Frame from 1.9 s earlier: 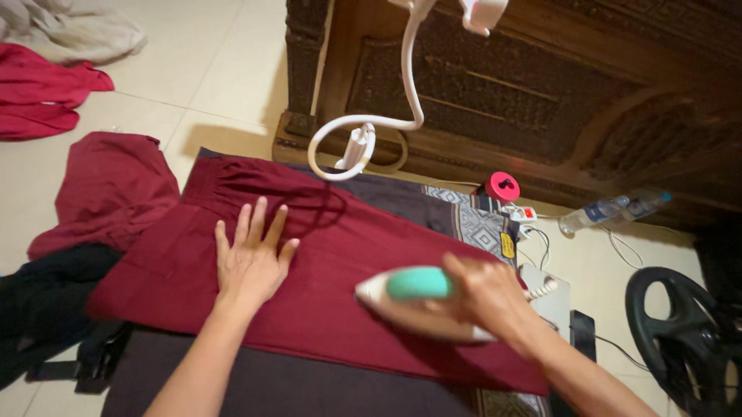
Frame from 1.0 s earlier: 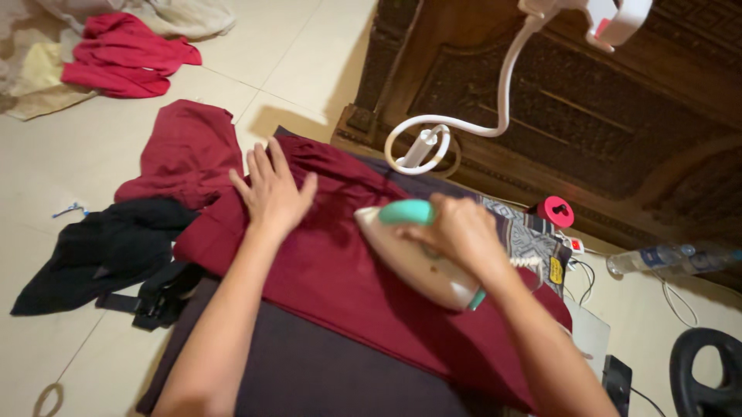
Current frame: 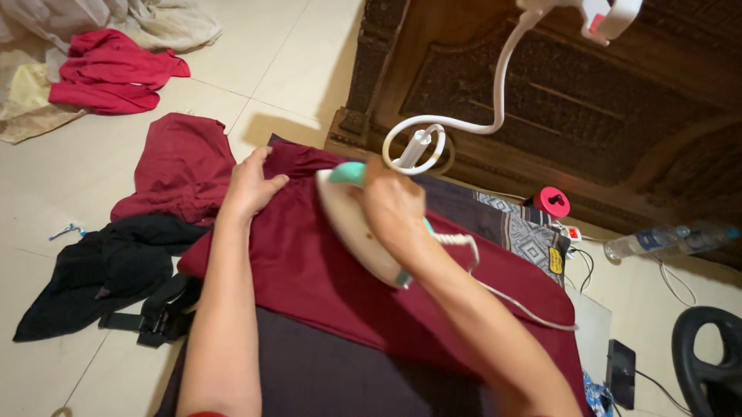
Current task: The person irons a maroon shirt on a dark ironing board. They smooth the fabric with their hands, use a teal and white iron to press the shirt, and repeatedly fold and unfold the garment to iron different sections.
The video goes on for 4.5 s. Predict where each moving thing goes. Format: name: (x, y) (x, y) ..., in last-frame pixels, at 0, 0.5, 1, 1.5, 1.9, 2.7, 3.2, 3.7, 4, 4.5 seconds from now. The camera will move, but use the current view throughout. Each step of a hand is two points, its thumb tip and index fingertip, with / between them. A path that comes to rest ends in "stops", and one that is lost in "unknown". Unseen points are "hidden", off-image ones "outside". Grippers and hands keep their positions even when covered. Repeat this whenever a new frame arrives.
teal and white iron: (369, 225) (422, 251) (458, 263) (414, 255) (342, 283) (346, 279) (511, 285) (436, 297) (462, 244) (425, 293)
maroon trousers: (354, 269) (354, 266) (357, 261) (358, 268) (365, 259) (376, 260) (396, 273) stops
left hand: (287, 179)/(269, 149) (290, 165)/(272, 138) (279, 184)/(258, 123) (261, 221)/(224, 151) (239, 232)/(213, 177) (198, 258)/(176, 244) (251, 248)/(243, 207) (326, 227)/(335, 198) (321, 225)/(329, 192) (320, 197)/(327, 169)
right hand: (354, 192)/(375, 180) (412, 217)/(444, 207) (448, 236)/(472, 220) (395, 237)/(426, 217) (335, 265)/(353, 244) (308, 265)/(344, 254) (499, 262)/(526, 248) (414, 285)/(447, 265) (447, 220)/(477, 202) (414, 278)/(441, 259)

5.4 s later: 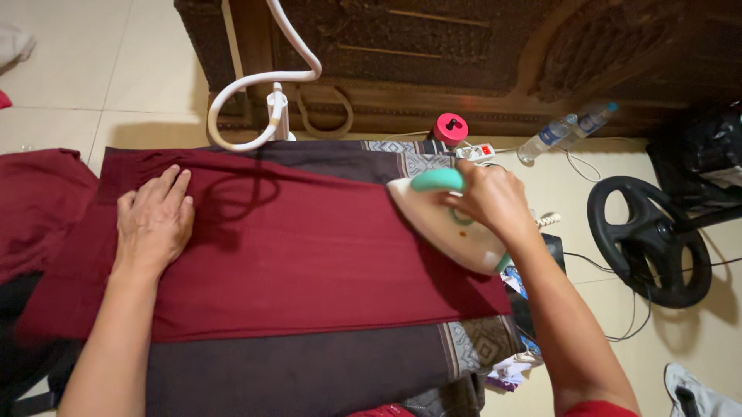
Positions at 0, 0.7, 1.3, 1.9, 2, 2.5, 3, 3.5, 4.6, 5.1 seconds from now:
teal and white iron: (452, 221) (331, 217) (439, 312) (460, 138) (462, 139) (465, 160) stops
maroon trousers: (278, 253) (278, 253) (278, 253) (288, 258) (294, 257) (199, 316) (182, 307) (182, 280) (241, 275) (232, 282)
left hand: (188, 201)/(184, 172) (182, 260)/(160, 220) (183, 307)/(119, 273) (223, 314)/(236, 302) (226, 298)/(236, 280) outside outside outside (77, 321)/(33, 313) (281, 282)/(267, 241)
right hand: (442, 205)/(463, 181) (303, 202)/(327, 175) (429, 305)/(442, 277) (482, 139)/(496, 146) (483, 143)/(496, 150) (472, 176)/(490, 166) (477, 242)/(506, 235) (457, 275)/(499, 262) (491, 275)/(529, 248) (437, 276)/(472, 239)

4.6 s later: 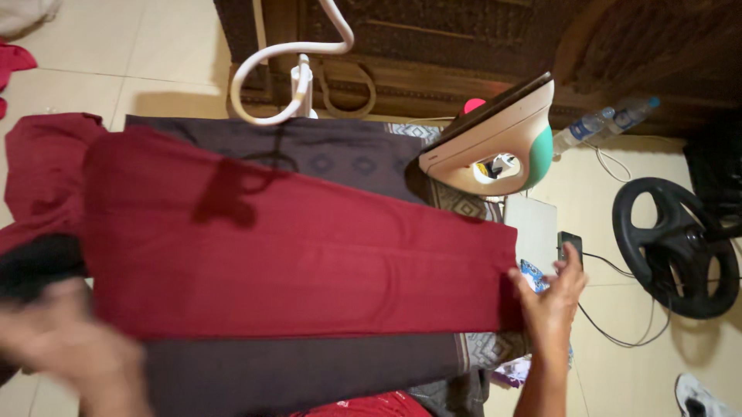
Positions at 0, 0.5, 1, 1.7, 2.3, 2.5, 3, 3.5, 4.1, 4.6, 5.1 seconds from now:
teal and white iron: (496, 144) (496, 144) (494, 136) (394, 226) (362, 228) (346, 229) (474, 238) (475, 296) (346, 287) (427, 226) (375, 300)
left hand: (104, 280)/(65, 269) (298, 260)/(286, 219) (270, 258)/(254, 220) (255, 248)/(251, 218) (227, 243)/(216, 209) (224, 245)/(218, 213) (222, 253)/(231, 232) (224, 252)/(227, 232) (199, 242)/(202, 237) (198, 251)/(197, 233) (191, 249)/(193, 230)
right hand: (509, 272)/(552, 247) (453, 268)/(492, 234) (511, 150)/(519, 133) (383, 219)/(408, 195) (336, 224)/(372, 198) (322, 224)/(348, 195) (454, 226)/(480, 203) (466, 286)/(496, 265) (320, 284)/(351, 248) (405, 206)/(435, 177) (382, 294)/(383, 257)

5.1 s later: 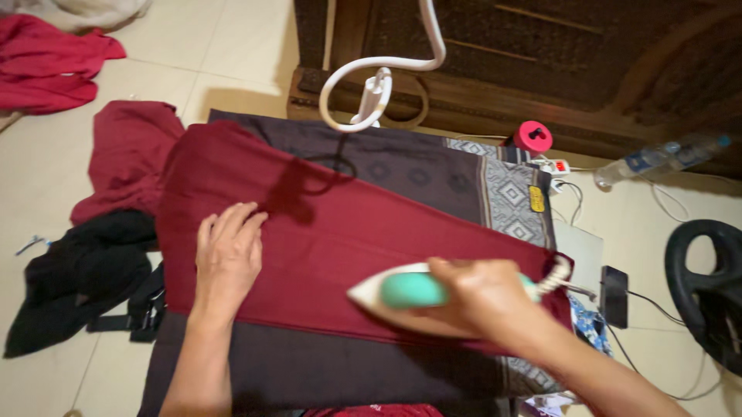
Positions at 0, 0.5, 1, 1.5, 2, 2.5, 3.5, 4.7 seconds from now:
teal and white iron: (429, 301) (400, 311) (601, 301) (660, 273) (664, 285) (464, 278) (406, 303) (502, 269)
maroon trousers: (313, 246) (313, 246) (313, 246) (330, 247) (360, 257) (318, 259) (304, 241) (319, 247)
left hand: (255, 230)/(260, 213) (237, 236)/(238, 218) (298, 246)/(301, 219) (502, 343)/(502, 339) (299, 225)/(296, 225) (102, 294)/(111, 283) (100, 256)/(95, 244) (192, 254)/(185, 240)
right hand: (431, 297)/(436, 261) (367, 327)/(400, 293) (585, 272)/(625, 262) (676, 261)/(706, 268) (680, 291)/(704, 284) (461, 268)/(481, 245) (370, 310)/(398, 273) (486, 265)/(505, 237)

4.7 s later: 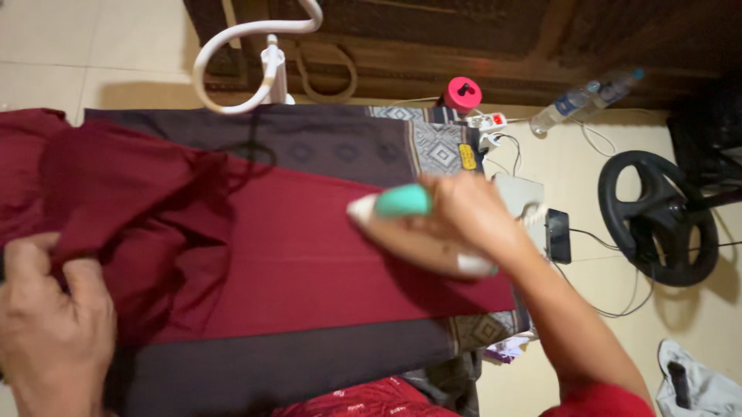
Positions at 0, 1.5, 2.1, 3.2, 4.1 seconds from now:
teal and white iron: (424, 232) (475, 120) stops
maroon trousers: (232, 243) (255, 254) (253, 245) (277, 248) (312, 249)
left hand: (71, 278)/(60, 263) (229, 192)/(226, 162) (221, 169)/(216, 158) (166, 173)/(160, 161) (9, 165)/(20, 160)
right hand: (408, 231)/(424, 199) (484, 138)/(501, 131) (438, 212)/(454, 194) (468, 222)/(479, 208) (594, 218)/(602, 204)

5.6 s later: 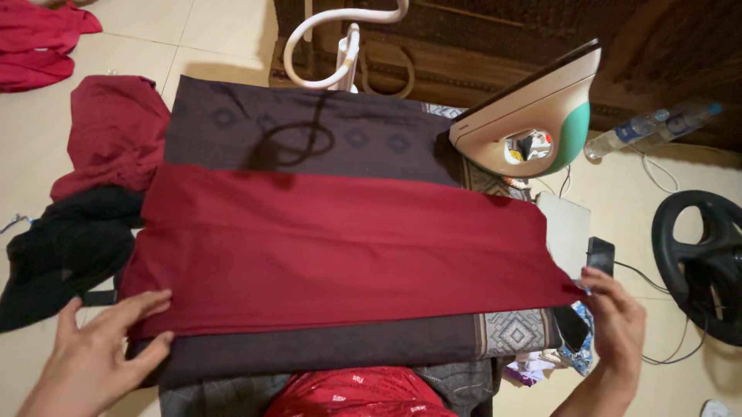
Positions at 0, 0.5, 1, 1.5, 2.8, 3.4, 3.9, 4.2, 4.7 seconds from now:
maroon trousers: (330, 249) (338, 251) (379, 259) (367, 259) (344, 245) (327, 256) (319, 249) (326, 245) (333, 248)
left hand: (165, 339)/(161, 298) (255, 206)/(259, 168) (249, 219)/(253, 180) (208, 203)/(189, 174) (118, 220)/(119, 199) (153, 295)/(136, 238) (164, 237)/(117, 193) (154, 163)/(123, 145) (264, 180)/(262, 165)
right hand: (591, 289)/(583, 277) (540, 222)/(537, 223) (598, 222)/(604, 223) (606, 212)/(613, 214) (635, 226)/(642, 224) (554, 228)/(577, 220) (349, 343)/(341, 288) (339, 334)/(312, 316) (267, 351)/(236, 326)

